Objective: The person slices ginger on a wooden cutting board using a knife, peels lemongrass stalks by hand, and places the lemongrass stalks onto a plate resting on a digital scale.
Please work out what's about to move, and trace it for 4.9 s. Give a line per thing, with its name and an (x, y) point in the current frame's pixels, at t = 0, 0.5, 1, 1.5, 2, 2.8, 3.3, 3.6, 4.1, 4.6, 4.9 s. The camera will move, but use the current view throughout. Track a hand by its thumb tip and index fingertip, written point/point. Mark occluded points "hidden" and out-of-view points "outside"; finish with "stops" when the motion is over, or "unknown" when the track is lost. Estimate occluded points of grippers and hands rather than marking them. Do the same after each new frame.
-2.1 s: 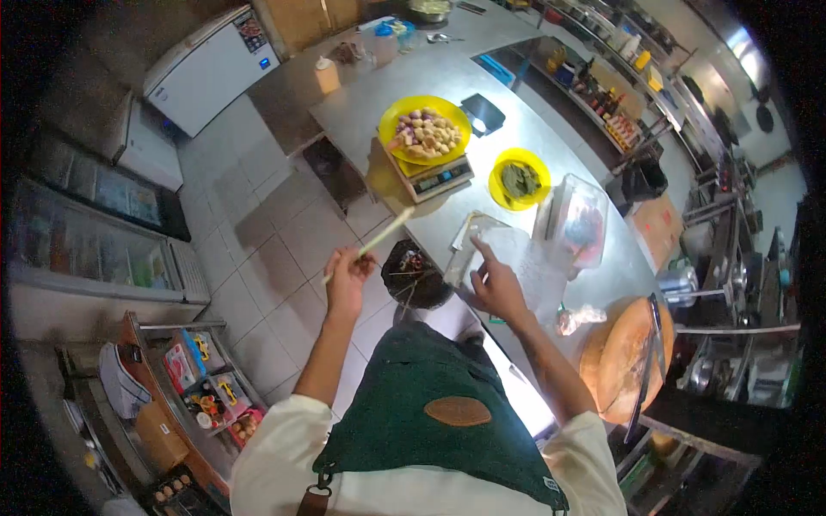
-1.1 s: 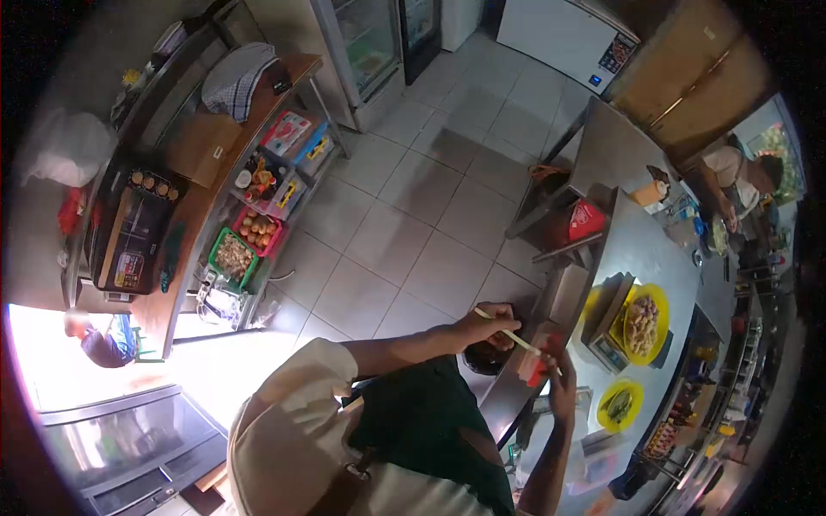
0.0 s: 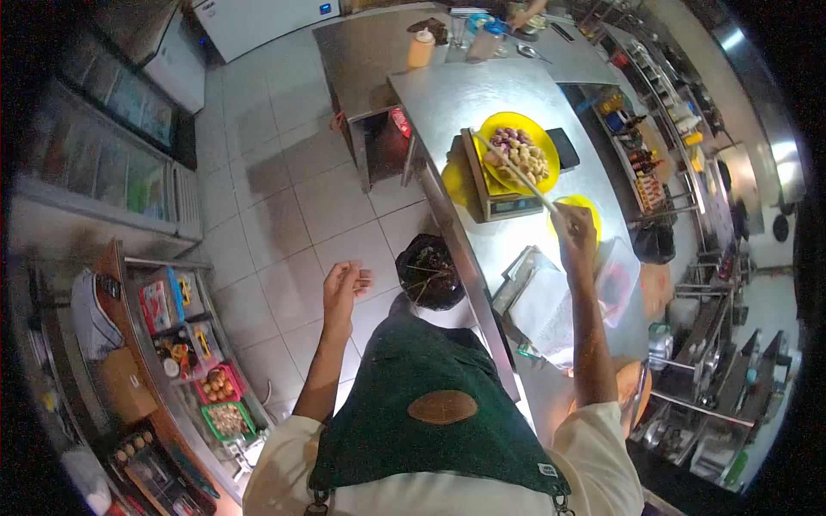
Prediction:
pale lemongrass stalk: (516, 172) (523, 144) (481, 244) (496, 170) (508, 160) stops
open handwritten notebook: (542, 307) (542, 307) (542, 307) (542, 307) (542, 307) (542, 307) (542, 307) (542, 307) (542, 307) (552, 312) (574, 326)
left hand: (356, 260)/(361, 262) (358, 266)/(363, 266) (362, 265)/(368, 268) (370, 268)/(375, 270) (370, 270)/(375, 272) (379, 276)/(384, 277) (375, 282)/(381, 283) unknown
right hand: (553, 211)/(554, 203) (551, 185)/(557, 174) (522, 244)/(523, 206) (538, 199)/(544, 182) (511, 259)/(515, 239) (479, 317)/(476, 308) (486, 299)/(483, 289) (496, 320)/(493, 312) (582, 361)/(577, 363) (577, 331)/(577, 324) (599, 337)/(605, 331)

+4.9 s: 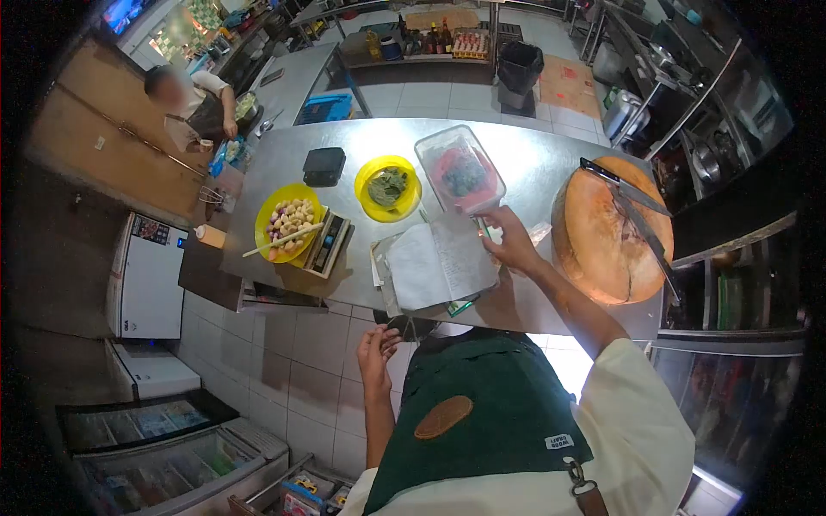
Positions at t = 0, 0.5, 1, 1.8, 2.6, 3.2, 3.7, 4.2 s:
green lemongrass stalk: hidden hidden hidden hidden (466, 247) (398, 285) (410, 295) (401, 320)
left hand: (378, 326)/(385, 323) (391, 325)/(396, 321) (401, 323)/(406, 320) (413, 319)/(417, 316) (404, 317)/(410, 313) (429, 298)/(428, 296) (438, 305)/(433, 303) (382, 306)/(401, 316)
right hand: (481, 230)/(482, 218) (454, 251)/(452, 237) (457, 285)/(462, 249) (469, 292)/(467, 272) (484, 275)/(480, 268) (450, 313)/(448, 309) (451, 299)/(452, 309) (452, 292)/(454, 311)

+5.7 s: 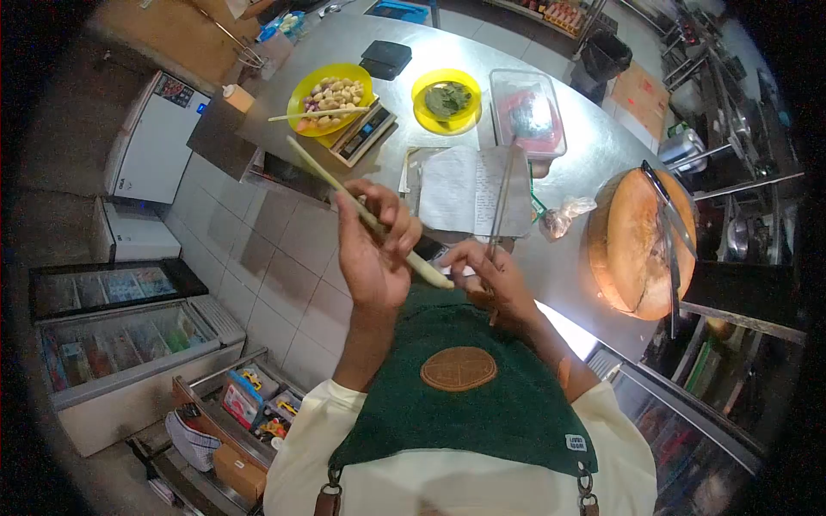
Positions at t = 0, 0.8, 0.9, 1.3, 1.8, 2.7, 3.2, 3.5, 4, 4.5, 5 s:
green lemongrass stalk: (368, 217) (404, 203) (404, 203) (402, 208) (414, 210) (435, 225) (443, 233) (441, 233) (447, 232) (445, 234) (432, 250)
lemongrass outer peel strips: (499, 210) (504, 224) (503, 224) (509, 222) (495, 225) (509, 217) (511, 218) (485, 221) (503, 232) (497, 220) (527, 250)
left hand: (333, 194)/(370, 192) (416, 217)/(418, 205) (418, 221)/(420, 208) (423, 231)/(413, 219) (437, 235)/(425, 227) (454, 240)/(443, 227) (454, 238)/(453, 235) (444, 226)/(455, 230) (443, 221)/(459, 239) (434, 217)/(452, 240) (410, 227)/(434, 247)
right hand: (469, 249)/(457, 263) (460, 267)/(454, 258) (459, 268)/(453, 257) (460, 269)/(453, 258) (457, 271)/(449, 266) (460, 266)/(457, 262) (469, 255)/(465, 261) (488, 240)/(479, 253) (485, 239)/(471, 261) (511, 236)/(497, 260) (541, 227)/(528, 247)

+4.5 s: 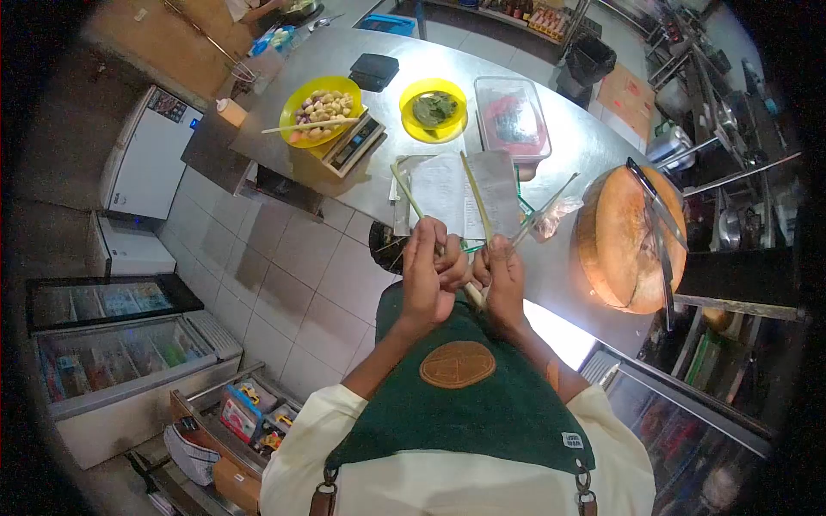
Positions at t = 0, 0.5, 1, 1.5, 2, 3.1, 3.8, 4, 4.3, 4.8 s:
green lemongrass stalk: (436, 240) (424, 257) (375, 264) (281, 319) (268, 370) (328, 114) (330, 102) stops
lemongrass outer peel strips: (484, 219) (515, 248) (502, 255) (383, 254) (380, 248) hidden hidden hidden hidden hidden
left hand: (422, 217)/(441, 239) (399, 227)/(423, 246) (319, 250)/(345, 255) (237, 306)/(255, 302) (239, 348)/(249, 345) (268, 120)/(269, 120) (343, 314)/(343, 320) (343, 331)/(344, 335) (335, 314)/(338, 316) (340, 313)/(343, 317)
right hand: (497, 233)/(485, 258) (527, 224)/(516, 244) (522, 219)/(510, 236) (395, 280)/(401, 278) (380, 249)/(388, 236) (492, 302)/(489, 299) (484, 286)/(481, 285) (477, 284)/(474, 283) (474, 286)/(473, 284) (479, 289)/(476, 290)

